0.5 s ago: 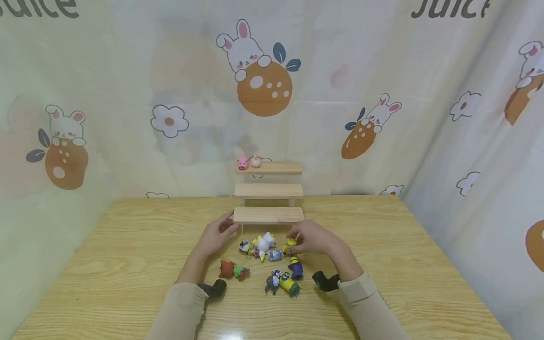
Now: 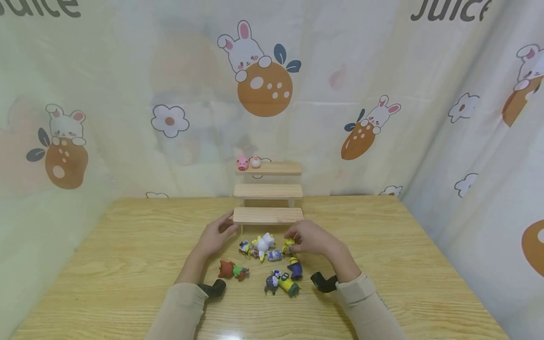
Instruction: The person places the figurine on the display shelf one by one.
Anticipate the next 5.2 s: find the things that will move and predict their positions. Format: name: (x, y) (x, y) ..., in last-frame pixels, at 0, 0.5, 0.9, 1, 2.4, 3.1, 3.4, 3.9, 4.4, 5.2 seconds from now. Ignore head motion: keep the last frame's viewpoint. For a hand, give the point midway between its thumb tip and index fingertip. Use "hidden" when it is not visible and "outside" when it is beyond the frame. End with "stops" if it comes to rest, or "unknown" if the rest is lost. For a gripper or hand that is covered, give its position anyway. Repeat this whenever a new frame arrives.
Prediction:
small yellow and gray minion figurine: (288, 246) (288, 244) (288, 230) (288, 217) (269, 162) stops
right hand: (296, 242) (296, 240) (297, 226) (296, 213) (278, 156) (276, 159) (277, 160) (277, 158) (279, 156) (279, 208)

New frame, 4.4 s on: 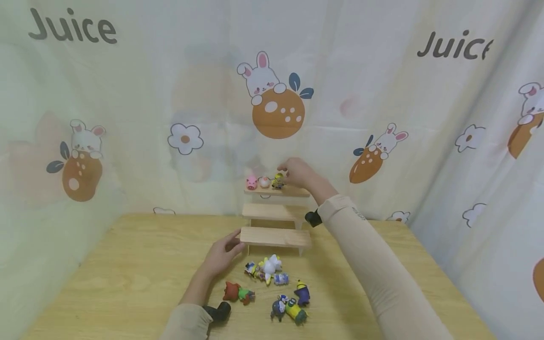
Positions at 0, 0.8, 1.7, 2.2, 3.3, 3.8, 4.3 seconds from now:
small light blue figurine: (280, 279) (280, 279) (280, 279) (280, 278) (294, 267) stops
right hand: (288, 174) (288, 227) (291, 271) (291, 274) (301, 263) stops

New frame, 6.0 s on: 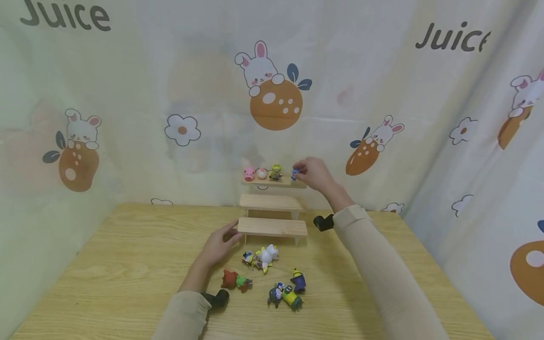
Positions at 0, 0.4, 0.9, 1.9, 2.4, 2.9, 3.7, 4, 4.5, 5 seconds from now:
minion figurine in dark blue cape: (298, 280) (298, 280) (298, 280) (298, 280) (298, 280) (298, 280) (298, 280) (298, 280) (298, 277) (295, 265)
right hand: (302, 172) (300, 172) (300, 173) (301, 174) (303, 170) (298, 213) (295, 259) (299, 269) (299, 273) (301, 260)

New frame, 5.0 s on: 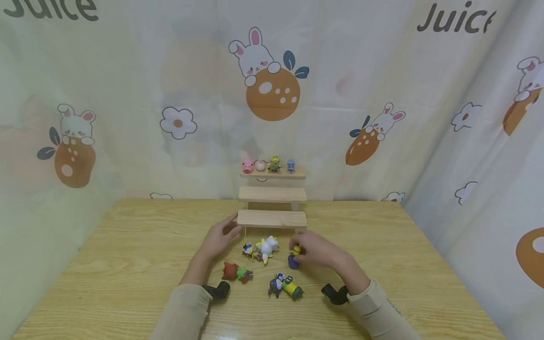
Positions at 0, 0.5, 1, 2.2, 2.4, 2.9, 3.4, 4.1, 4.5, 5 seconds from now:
minion figurine in dark blue cape: (295, 257) (293, 258) (291, 252) (288, 252) (287, 252) (281, 229) (256, 188) (249, 187) stops
right hand: (301, 252) (302, 251) (298, 247) (295, 247) (295, 247) (289, 224) (265, 184) (258, 181) stops

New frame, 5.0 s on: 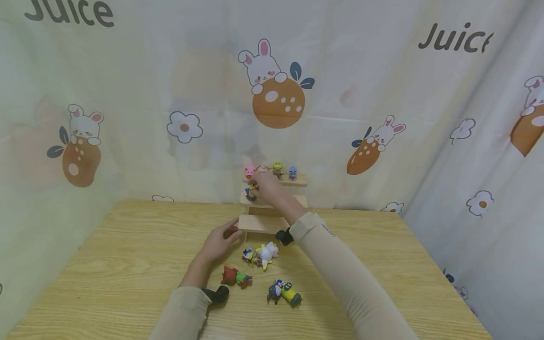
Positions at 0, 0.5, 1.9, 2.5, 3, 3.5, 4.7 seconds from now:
white and yellow animal figurine: (268, 253) (268, 253) (266, 254) (271, 253) (277, 251) (279, 257) (278, 257)
right hand: (260, 187) (261, 185) (281, 247) (285, 252) (289, 250) (288, 257) (283, 256)

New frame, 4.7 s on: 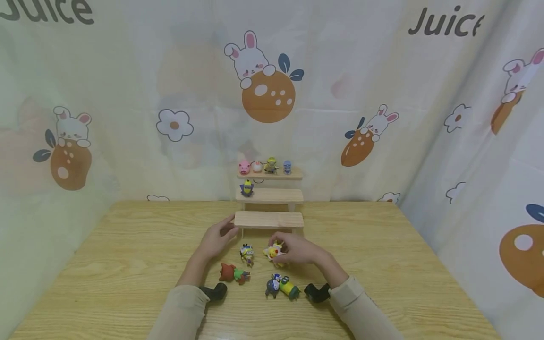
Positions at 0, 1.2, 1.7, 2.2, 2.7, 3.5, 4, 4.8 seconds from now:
white and yellow animal figurine: (274, 252) (279, 245) (280, 247) (279, 247) (280, 218) (263, 189) stops
right hand: (280, 251) (284, 242) (285, 243) (286, 245) (287, 218) (273, 185) stops

